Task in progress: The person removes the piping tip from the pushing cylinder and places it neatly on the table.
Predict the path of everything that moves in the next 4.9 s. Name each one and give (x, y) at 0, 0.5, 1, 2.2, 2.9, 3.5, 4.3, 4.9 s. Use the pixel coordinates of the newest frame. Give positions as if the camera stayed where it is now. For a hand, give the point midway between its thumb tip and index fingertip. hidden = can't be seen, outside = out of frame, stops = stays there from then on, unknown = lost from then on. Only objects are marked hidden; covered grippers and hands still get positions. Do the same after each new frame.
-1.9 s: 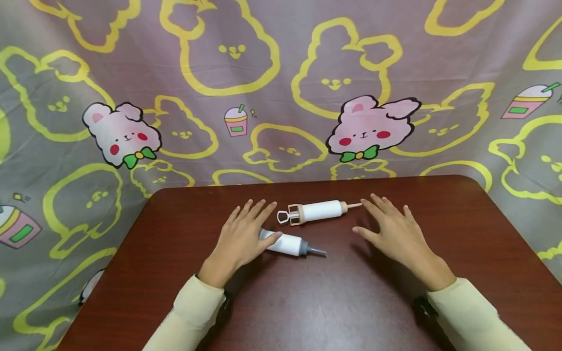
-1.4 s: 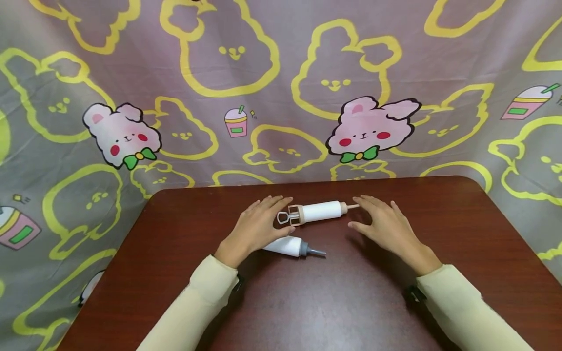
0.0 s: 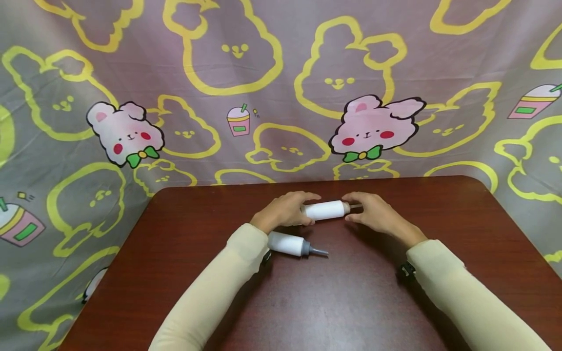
white pushing cylinder with beige handle: (321, 211) (321, 212) (321, 213) (315, 210) (306, 213) stops
beige screw collar ring: (347, 208) (347, 209) (347, 210) (343, 208) (337, 212) stops
left hand: (317, 209) (320, 213) (320, 214) (313, 211) (305, 215) stops
right hand: (344, 209) (343, 210) (343, 210) (339, 210) (334, 212) stops

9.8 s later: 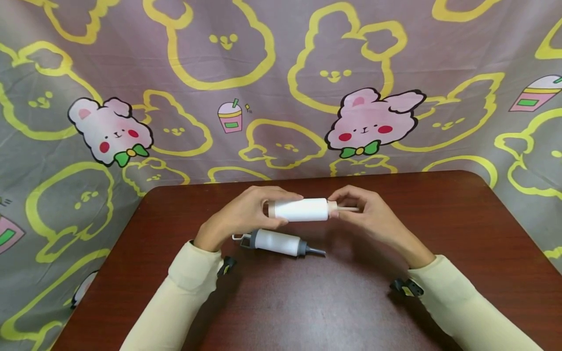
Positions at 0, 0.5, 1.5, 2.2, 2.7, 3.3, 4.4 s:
white pushing cylinder with beige handle: (297, 210) (297, 209) (274, 193) (272, 190) stops
left hand: (294, 213) (294, 212) (270, 195) (269, 192) (268, 192) stops

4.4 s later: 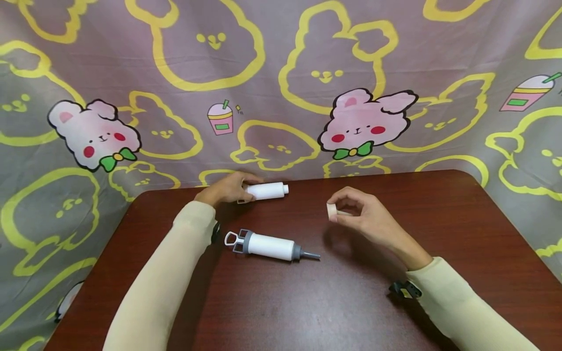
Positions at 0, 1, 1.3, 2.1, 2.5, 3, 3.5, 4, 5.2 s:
beige screw collar ring: (332, 212) (328, 210) (329, 210) (326, 210) (325, 210) (325, 210) (323, 209) stops
left hand: (259, 190) (275, 202) (290, 207) (319, 213) (323, 213) (324, 212) (323, 212) (320, 209) (321, 206)

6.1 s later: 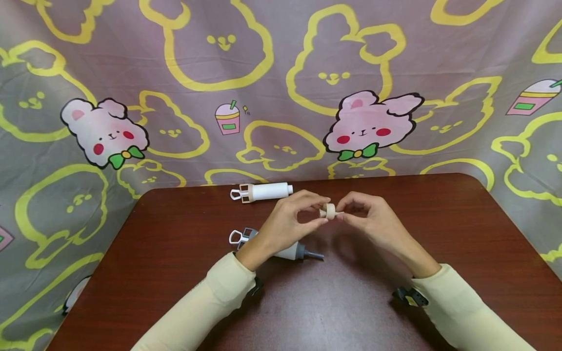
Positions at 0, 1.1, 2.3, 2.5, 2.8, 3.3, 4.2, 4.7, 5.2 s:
beige screw collar ring: (329, 211) (330, 210) (329, 208) (329, 209) (330, 209) (330, 208) (334, 207) (338, 205) (341, 195)
long beige piping tip: (338, 214) (338, 212) (337, 211) (338, 211) (338, 212) (337, 212) (319, 208) (316, 201) (317, 193)
left hand: (329, 212) (329, 212) (327, 210) (328, 210) (328, 210) (328, 210) (317, 207) (313, 202) (313, 194)
right hand: (336, 214) (337, 213) (332, 210) (332, 209) (330, 210) (330, 210) (335, 207) (338, 205) (342, 195)

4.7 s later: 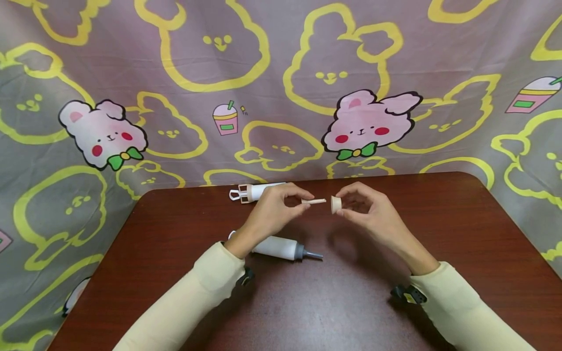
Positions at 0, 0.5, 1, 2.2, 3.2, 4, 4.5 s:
beige screw collar ring: (336, 205) (340, 195) (342, 190) (346, 189) (351, 190) stops
long beige piping tip: (314, 201) (315, 193) (320, 189) (329, 189) stops
left hand: (311, 202) (312, 194) (317, 191) (323, 189) stops
right hand: (337, 205) (340, 195) (342, 189) (345, 187) (350, 188) stops

